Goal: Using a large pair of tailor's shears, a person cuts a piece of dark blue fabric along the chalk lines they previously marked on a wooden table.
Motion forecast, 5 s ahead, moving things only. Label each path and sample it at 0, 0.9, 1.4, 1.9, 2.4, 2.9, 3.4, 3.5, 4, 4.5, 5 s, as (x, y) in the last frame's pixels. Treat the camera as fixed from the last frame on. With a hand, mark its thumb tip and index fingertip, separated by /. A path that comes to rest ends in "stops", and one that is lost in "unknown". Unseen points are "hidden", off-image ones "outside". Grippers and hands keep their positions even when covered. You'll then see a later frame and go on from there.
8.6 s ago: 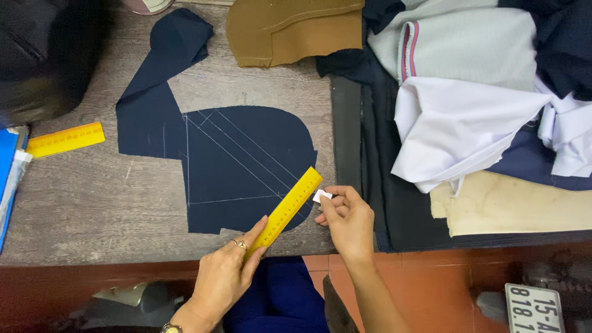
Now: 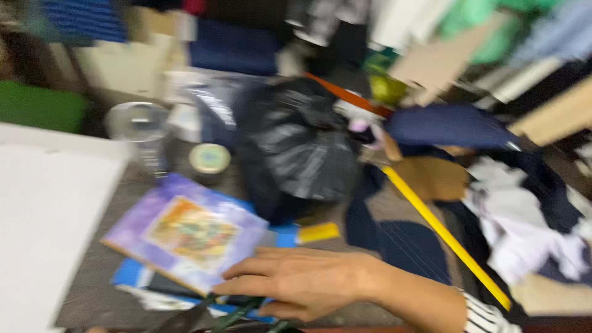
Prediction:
green-handled tailor's shears: (217, 314) outside outside outside outside outside (545, 332) (553, 330) (557, 325) (552, 298) (553, 313)
right hand: (255, 318)/(214, 295) outside outside outside outside outside/(524, 331) outside outside outside/(554, 327) (555, 321)/(551, 294) (550, 325)/(552, 320)

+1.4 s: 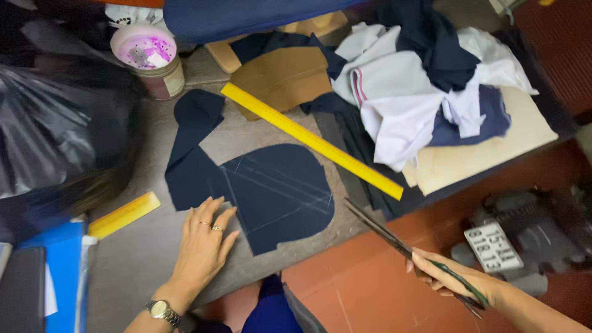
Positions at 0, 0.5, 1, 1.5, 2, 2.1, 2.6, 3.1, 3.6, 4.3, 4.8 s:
green-handled tailor's shears: (413, 256) (419, 221) (410, 219) (404, 217) (402, 216) (406, 213) (411, 206) (399, 183) (407, 195) (412, 214) (391, 217)
left hand: (236, 235)/(232, 212) (249, 207)/(239, 186) (256, 213)/(245, 194) (263, 221)/(253, 193) (260, 224)/(248, 193) (260, 224)/(249, 192) (248, 227)/(239, 195) (256, 225)/(244, 194) (263, 221)/(250, 192) (268, 221)/(254, 194) (270, 222)/(255, 194)
right hand: (412, 255)/(413, 280) (416, 228)/(419, 240) (408, 219)/(404, 216) (406, 220)/(395, 216) (408, 223)/(396, 221) (408, 221)/(405, 228) (409, 222)/(411, 206) (399, 209)/(400, 178) (403, 210)/(408, 201) (415, 215)/(412, 232) (392, 222)/(384, 215)

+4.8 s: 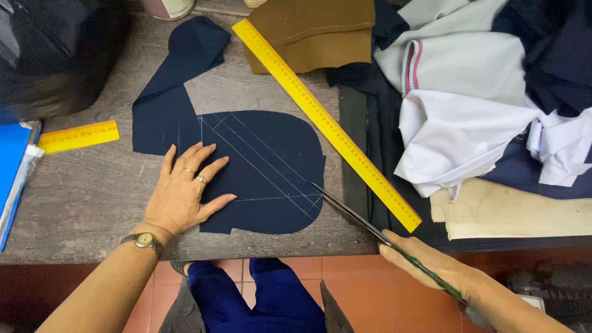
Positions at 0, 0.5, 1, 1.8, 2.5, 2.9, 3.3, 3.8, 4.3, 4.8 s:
green-handled tailor's shears: (388, 243) (385, 244) (387, 245) (385, 243) (388, 244) (367, 226) (369, 228) (369, 230) (368, 230) (361, 221)
left hand: (233, 197)/(227, 158) (233, 197)/(227, 159) (233, 197)/(226, 159) (233, 197)/(226, 159) (233, 198)/(227, 159) (233, 197)/(227, 160) (242, 213)/(256, 184) (278, 225)/(290, 197) stops
right hand: (384, 250)/(383, 237) (379, 251)/(380, 233) (378, 252)/(379, 242) (375, 250)/(388, 263) (383, 254)/(381, 253) (359, 232)/(356, 239) (359, 236)/(359, 246) (357, 235)/(351, 239) (358, 236)/(365, 253) (354, 229)/(353, 223)

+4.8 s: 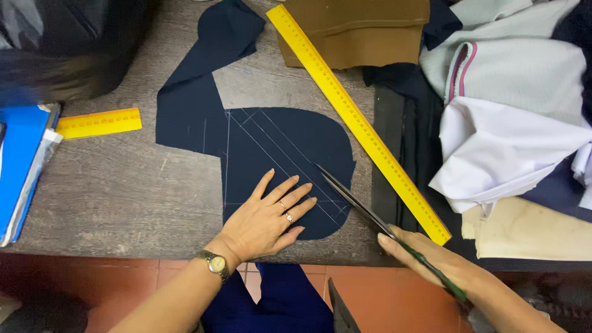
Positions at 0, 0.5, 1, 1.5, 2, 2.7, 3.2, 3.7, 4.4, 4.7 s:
green-handled tailor's shears: (388, 232) (378, 223) (380, 224) (360, 207) (361, 204) (350, 192) (338, 183) (339, 182) (356, 178) (381, 195)
dark blue fabric with chalk lines: (287, 172) (287, 172) (287, 172) (287, 172) (287, 172) (287, 172) (287, 172) (287, 172) (287, 172) (236, 183)
left hand: (303, 231)/(316, 200) (302, 231)/(315, 200) (294, 222)/(305, 192) (257, 195)/(259, 162) (257, 196)/(259, 161) (259, 196)/(259, 163) (259, 196)/(260, 163) (259, 196)/(260, 162) (254, 202)/(258, 162) (206, 180)/(217, 140)
right hand: (382, 241)/(378, 232) (370, 230)/(363, 234) (371, 226)/(383, 253) (349, 211)/(355, 232) (353, 209)/(368, 235) (342, 193)/(356, 219) (326, 181)/(340, 212) (325, 178)/(343, 209) (345, 183)/(366, 210) (380, 194)/(391, 213)

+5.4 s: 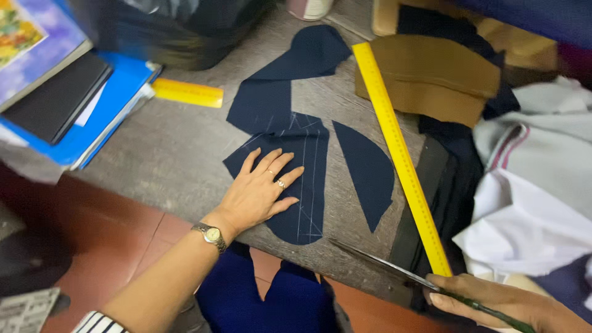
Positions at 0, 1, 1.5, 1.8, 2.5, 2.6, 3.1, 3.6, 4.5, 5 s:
green-handled tailor's shears: (430, 285) (408, 227) (403, 227) (404, 229) (435, 212) (435, 209) (443, 228) (455, 256) (423, 324) (413, 309)
dark blue fabric with chalk lines: (291, 179) (290, 176) (290, 176) (290, 176) (288, 177) (294, 179) (307, 177) (318, 182) (333, 186) (333, 186)
left hand: (294, 200)/(300, 168) (303, 237)/(281, 186) (303, 237)/(282, 186) (304, 236)/(282, 186) (314, 236)/(313, 231) (333, 241)/(327, 233) (345, 197)/(334, 191) (365, 242)/(365, 241) (331, 220)/(327, 204) (314, 224)/(312, 198)
right hand: (428, 299)/(430, 310) (407, 242)/(406, 242) (400, 242)/(410, 245) (398, 241)/(415, 243) (435, 221)/(432, 232) (435, 219)/(447, 238) (443, 233)/(447, 255) (467, 281)/(455, 269) outside/(408, 319) outside/(406, 309)

